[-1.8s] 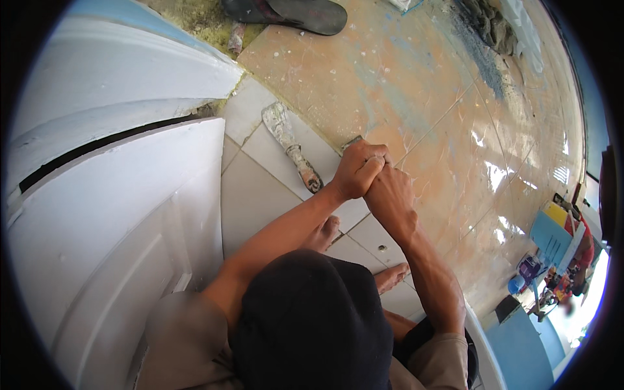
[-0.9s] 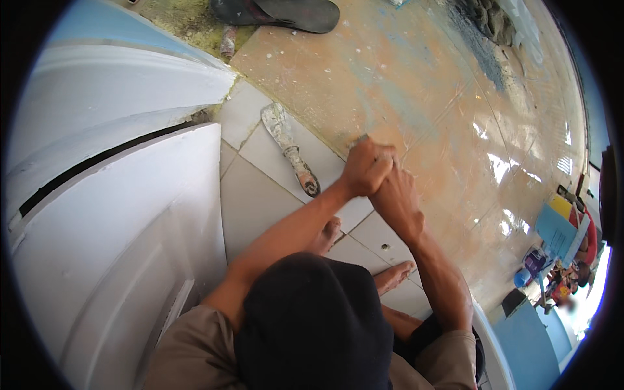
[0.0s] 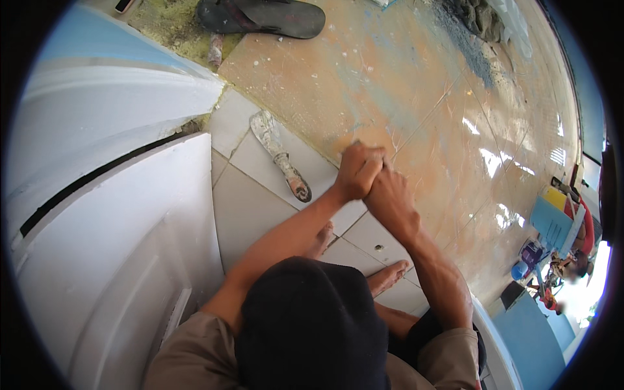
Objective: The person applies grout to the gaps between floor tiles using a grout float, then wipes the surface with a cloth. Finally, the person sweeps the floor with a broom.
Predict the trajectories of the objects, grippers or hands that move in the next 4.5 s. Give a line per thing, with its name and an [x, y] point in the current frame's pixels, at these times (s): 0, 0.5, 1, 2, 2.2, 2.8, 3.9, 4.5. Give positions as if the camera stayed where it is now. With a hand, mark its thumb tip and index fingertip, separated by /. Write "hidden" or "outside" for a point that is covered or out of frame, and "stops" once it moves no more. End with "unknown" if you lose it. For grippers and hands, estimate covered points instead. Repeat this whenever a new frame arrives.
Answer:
small metal scraper: [355, 144] hidden hidden hidden [417, 108] [402, 106] outside outside
left hand: [379, 161]/[384, 170] [374, 160]/[379, 169] [373, 141]/[380, 150] [399, 130]/[401, 132] [387, 67]/[391, 49] [401, 80]/[396, 90] outside outside
right hand: [371, 180]/[372, 181] [368, 187]/[367, 182] [369, 168]/[371, 166] [386, 153]/[386, 144] [414, 123]/[416, 96] [405, 127]/[416, 96] outside outside

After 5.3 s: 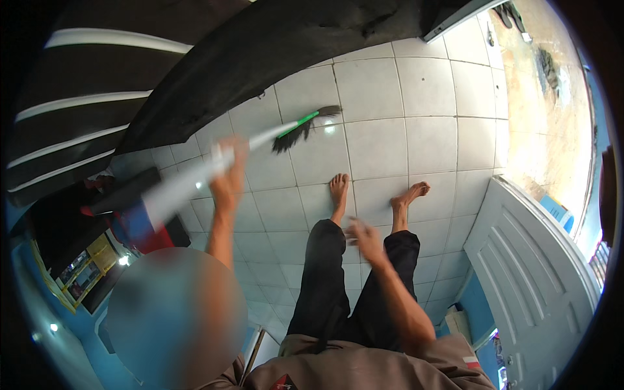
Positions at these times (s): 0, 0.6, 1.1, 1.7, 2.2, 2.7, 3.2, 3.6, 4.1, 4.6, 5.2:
small metal scraper: [222, 156] [268, 260] [290, 300] [294, 291] [287, 283] [280, 283] [285, 277] [263, 265] [305, 245] [381, 202] [416, 92]
green broom with white handle: [239, 151] [237, 203] [339, 101] [403, 150] [504, 116] [339, 213] [522, 178] [448, 293] [437, 273] [467, 288] [513, 189]
left hand: [237, 148]/[235, 146] [282, 302]/[271, 294] [296, 295]/[291, 292] [301, 289]/[297, 284] [295, 282]/[293, 277] [288, 281]/[286, 276] [286, 280]/[285, 275] [271, 265]/[270, 260] [315, 251]/[310, 243] [390, 215]/[381, 205] [426, 112]/[410, 107]
right hand: [353, 223]/[346, 222] [256, 214]/[257, 205] [358, 106]/[347, 100] [454, 173]/[444, 157] [524, 139]/[522, 132] [356, 228]/[353, 230] [509, 175]/[507, 176] [442, 324]/[441, 317] [441, 276]/[438, 279] [474, 312]/[469, 303] [532, 208]/[526, 200]

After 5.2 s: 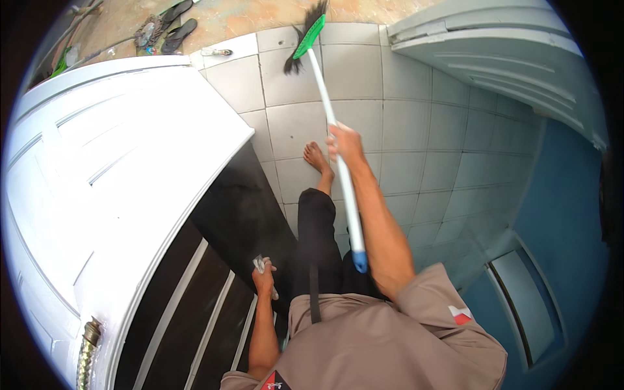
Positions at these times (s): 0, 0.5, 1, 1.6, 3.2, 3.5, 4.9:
small metal scraper: [261, 266] [276, 265] [302, 284] [296, 278] [311, 266] [303, 254] [256, 190]
green broom with white handle: [331, 117] [330, 182] [364, 66] [411, 99] [358, 52] [340, 58] outside
left hand: [268, 262]/[269, 260] [281, 261]/[282, 257] [304, 276]/[306, 274] [301, 273]/[301, 269] [314, 265]/[316, 265] [308, 248]/[312, 250] [263, 179]/[270, 181]
right hand: [335, 134]/[331, 130] [348, 198]/[346, 196] [376, 86]/[377, 75] [435, 139]/[433, 124] [370, 77]/[374, 77] [347, 65]/[354, 62] [392, 0]/[391, 8]

